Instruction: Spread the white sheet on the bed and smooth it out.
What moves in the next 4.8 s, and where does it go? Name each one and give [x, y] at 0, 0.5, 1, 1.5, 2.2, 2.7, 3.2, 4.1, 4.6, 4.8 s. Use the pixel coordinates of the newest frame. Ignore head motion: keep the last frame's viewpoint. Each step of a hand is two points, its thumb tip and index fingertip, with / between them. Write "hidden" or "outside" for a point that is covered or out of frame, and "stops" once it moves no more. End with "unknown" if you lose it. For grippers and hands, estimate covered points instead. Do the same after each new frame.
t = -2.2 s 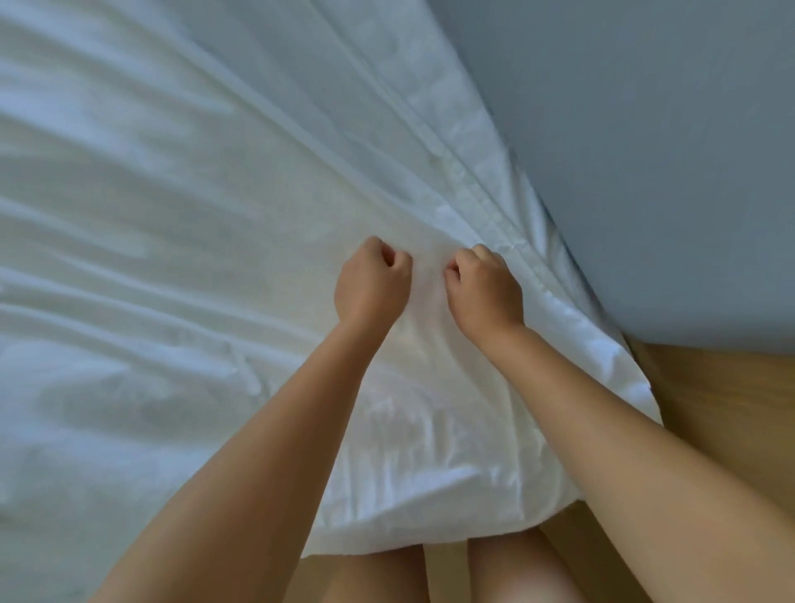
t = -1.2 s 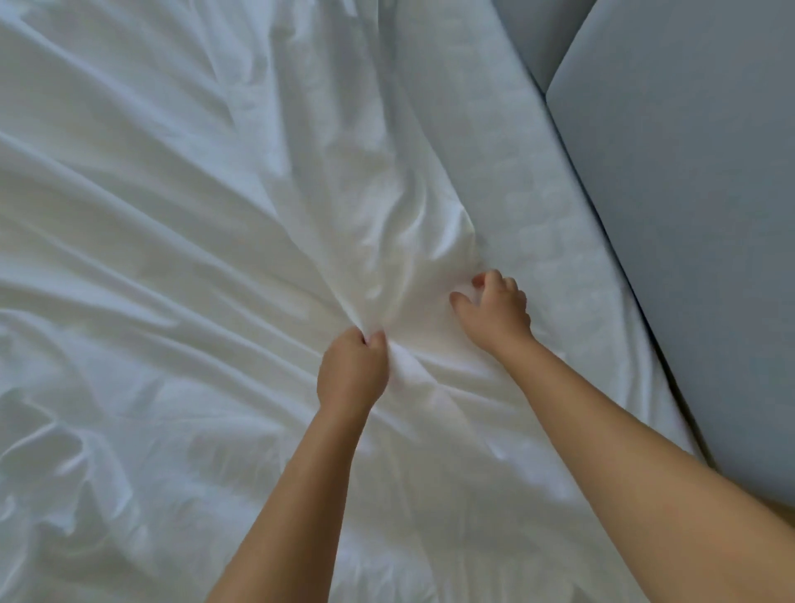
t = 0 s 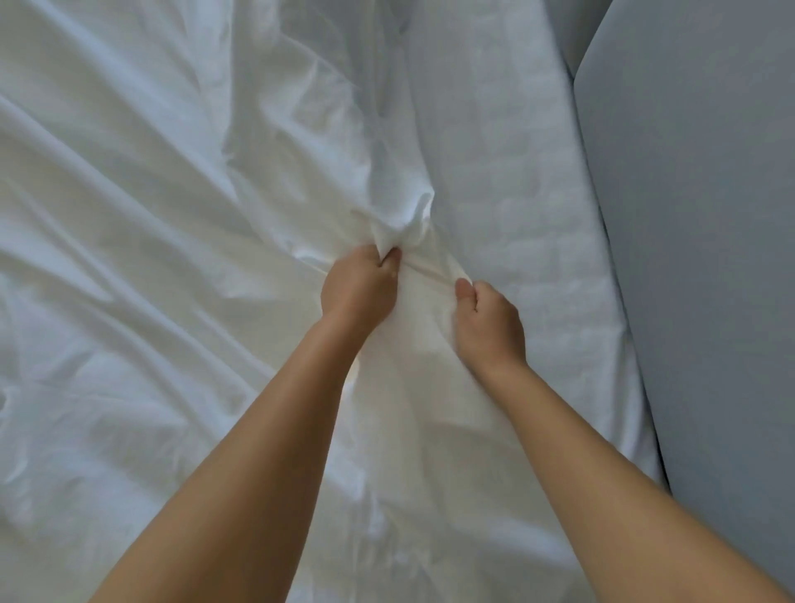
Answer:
smooth white sheet: [248, 298] [213, 282] [340, 246] [344, 171] [281, 104] [291, 86] [310, 98] [382, 126] [399, 249] [419, 273]
left hand: [391, 244]/[390, 269] [387, 228]/[358, 276] [512, 277]/[499, 303] [433, 139]/[414, 178] [391, 87]/[361, 75] [408, 87]/[397, 115] [404, 121]/[394, 126] [518, 159]/[482, 128] [537, 346]/[504, 293] [574, 342]/[530, 288]
right hand: [463, 276]/[467, 311] [414, 291]/[420, 315] [598, 302]/[608, 322] [503, 163]/[518, 178] [440, 96]/[468, 136] [502, 67]/[492, 92] [447, 99]/[463, 135] [536, 146]/[564, 143] [553, 301]/[590, 311] [617, 281]/[602, 298]

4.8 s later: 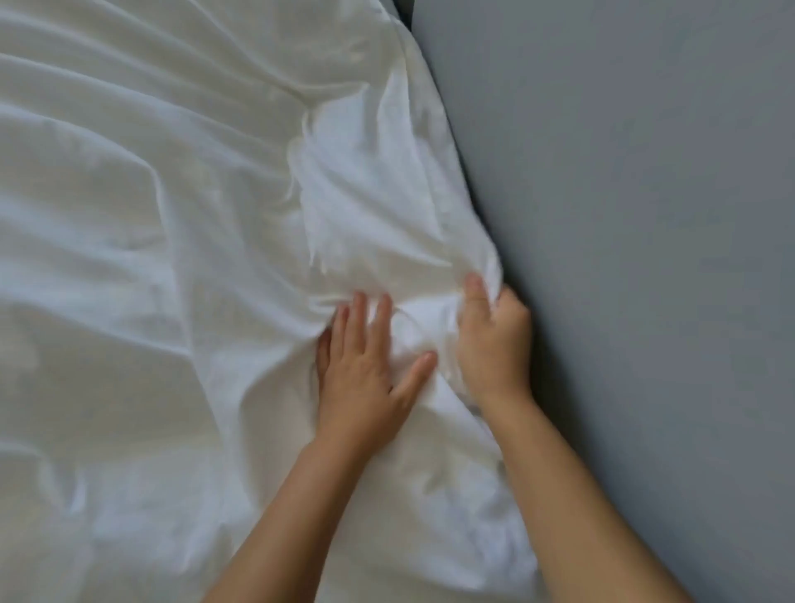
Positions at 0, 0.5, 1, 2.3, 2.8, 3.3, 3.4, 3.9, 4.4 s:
smooth white sheet: [248, 298] [250, 392] [250, 480] outside outside outside outside outside outside
left hand: [435, 352]/[389, 292] [436, 445]/[391, 381] outside/[449, 524] outside outside outside outside outside outside
right hand: [472, 276]/[464, 290] [484, 320]/[443, 334] [482, 550]/[486, 547] outside outside outside outside outside outside

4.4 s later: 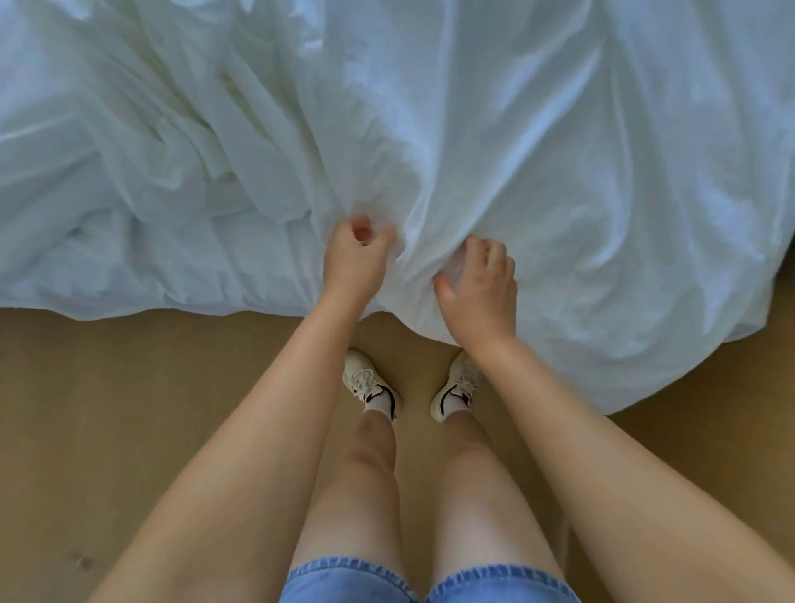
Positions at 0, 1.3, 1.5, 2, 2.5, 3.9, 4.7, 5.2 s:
smooth white sheet: [472, 162] outside outside outside outside outside outside outside
left hand: [391, 223]/[377, 220] [112, 28]/outside [183, 20]/[191, 19] [225, 33]/[233, 4] outside outside outside outside
right hand: [437, 270]/[465, 239] [286, 131]/[297, 68] [184, 83]/[203, 22] [195, 61]/[256, 13] [295, 69]/[334, 12] [320, 112]/[311, 99] [2, 87]/outside outside

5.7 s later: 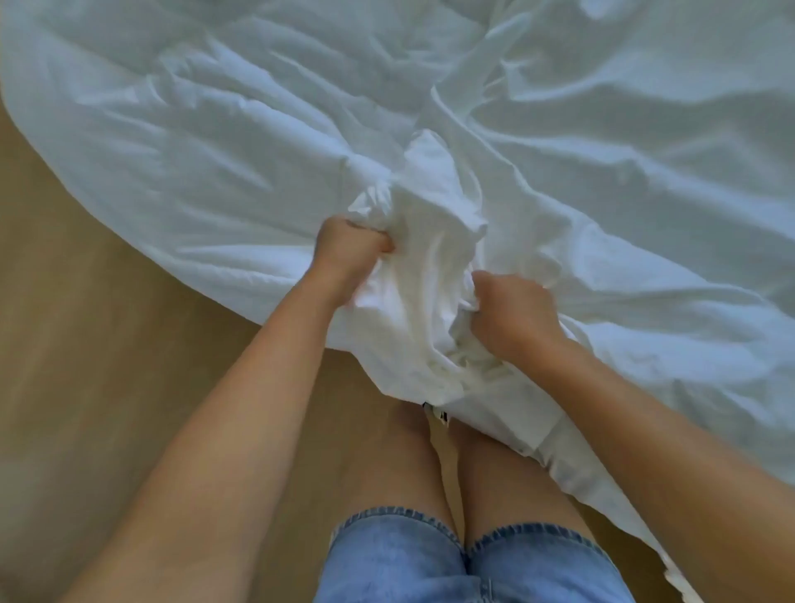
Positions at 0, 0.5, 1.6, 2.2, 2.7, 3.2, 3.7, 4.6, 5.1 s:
smooth white sheet: [596, 236] [570, 228] [420, 167] [391, 146] [139, 36] [261, 72] [330, 9] [540, 229] [552, 269]
left hand: [390, 248]/[387, 235] [357, 325]/[382, 317] [217, 197]/[238, 198] [204, 128]/[243, 141] outside outside/[186, 13] outside [416, 346]/[433, 352] [371, 209]/[364, 204]
right hand: [480, 300]/[477, 298] [494, 291]/[498, 262] [421, 333]/[442, 310] [307, 228]/[322, 198] [290, 278]/[289, 254] [211, 141]/[218, 145] outside [439, 397]/[482, 387] [442, 385]/[449, 373]

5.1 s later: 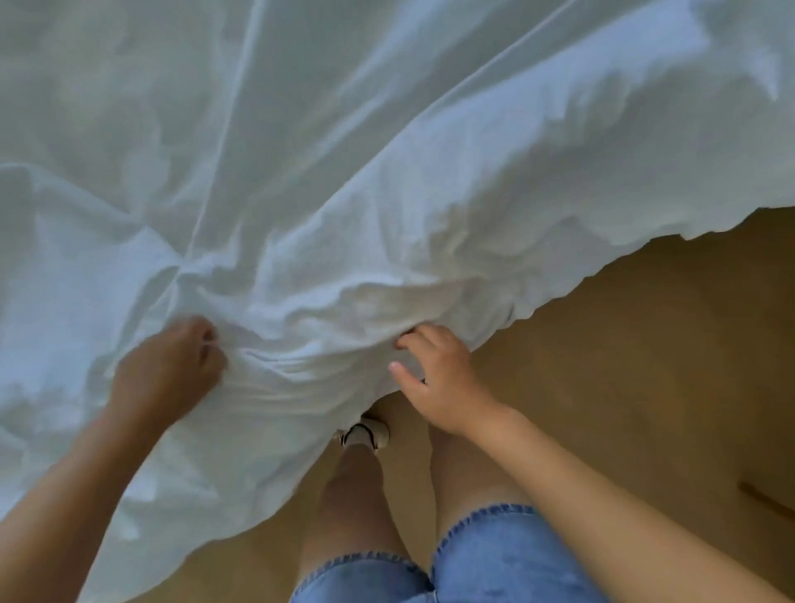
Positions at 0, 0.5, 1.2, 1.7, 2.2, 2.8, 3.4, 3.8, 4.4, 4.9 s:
smooth white sheet: [335, 218] [401, 183] [385, 184] [197, 298] [24, 452] outside outside outside outside outside
left hand: [207, 345]/[201, 348] [442, 279]/[429, 296] [455, 291]/[436, 270] [224, 455]/[215, 420] outside outside outside outside outside outside
right hand: [389, 363]/[389, 349] [522, 230]/[500, 242] [460, 284]/[468, 280] [341, 400]/[346, 393] [64, 571]/[82, 505] outside outside outside outside outside

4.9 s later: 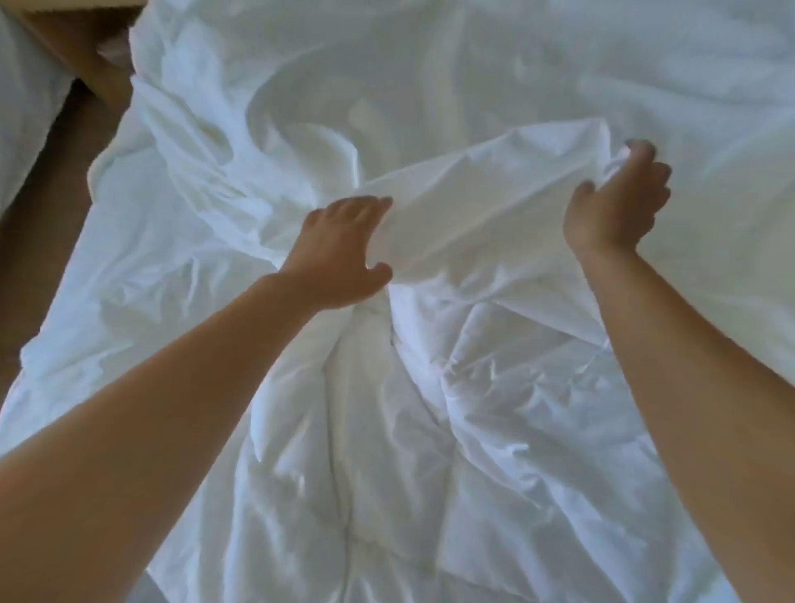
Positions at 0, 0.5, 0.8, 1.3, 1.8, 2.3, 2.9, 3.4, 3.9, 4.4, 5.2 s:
smooth white sheet: [497, 137] [492, 158] [450, 200] [294, 190] [287, 180] [310, 164] [271, 94] [329, 89] [200, 119] [171, 116] [128, 207]
white quilted duvet: [410, 448] [410, 448] [410, 448] [268, 418] [310, 476] [289, 425] [284, 382] [248, 381] [248, 381] [248, 381] [213, 479]
left hand: [389, 263]/[386, 190] [362, 225]/[379, 178] [265, 321]/[247, 261] [160, 339]/[126, 296] [351, 454]/[356, 391] [239, 273]/[240, 259] [315, 189]/[279, 152] [275, 133]/[290, 154] [202, 220]/[205, 214] [141, 182]/[145, 199] [152, 398]/[170, 399]
right hand: [597, 181]/[627, 151] [433, 254]/[439, 258] [391, 324]/[408, 346] [294, 286]/[279, 235] [248, 209]/[240, 224] [289, 216]/[285, 227] [298, 132]/[287, 145] [294, 253]/[307, 171] [195, 219]/[223, 242] [219, 186]/[228, 168] [110, 345]/[127, 364]

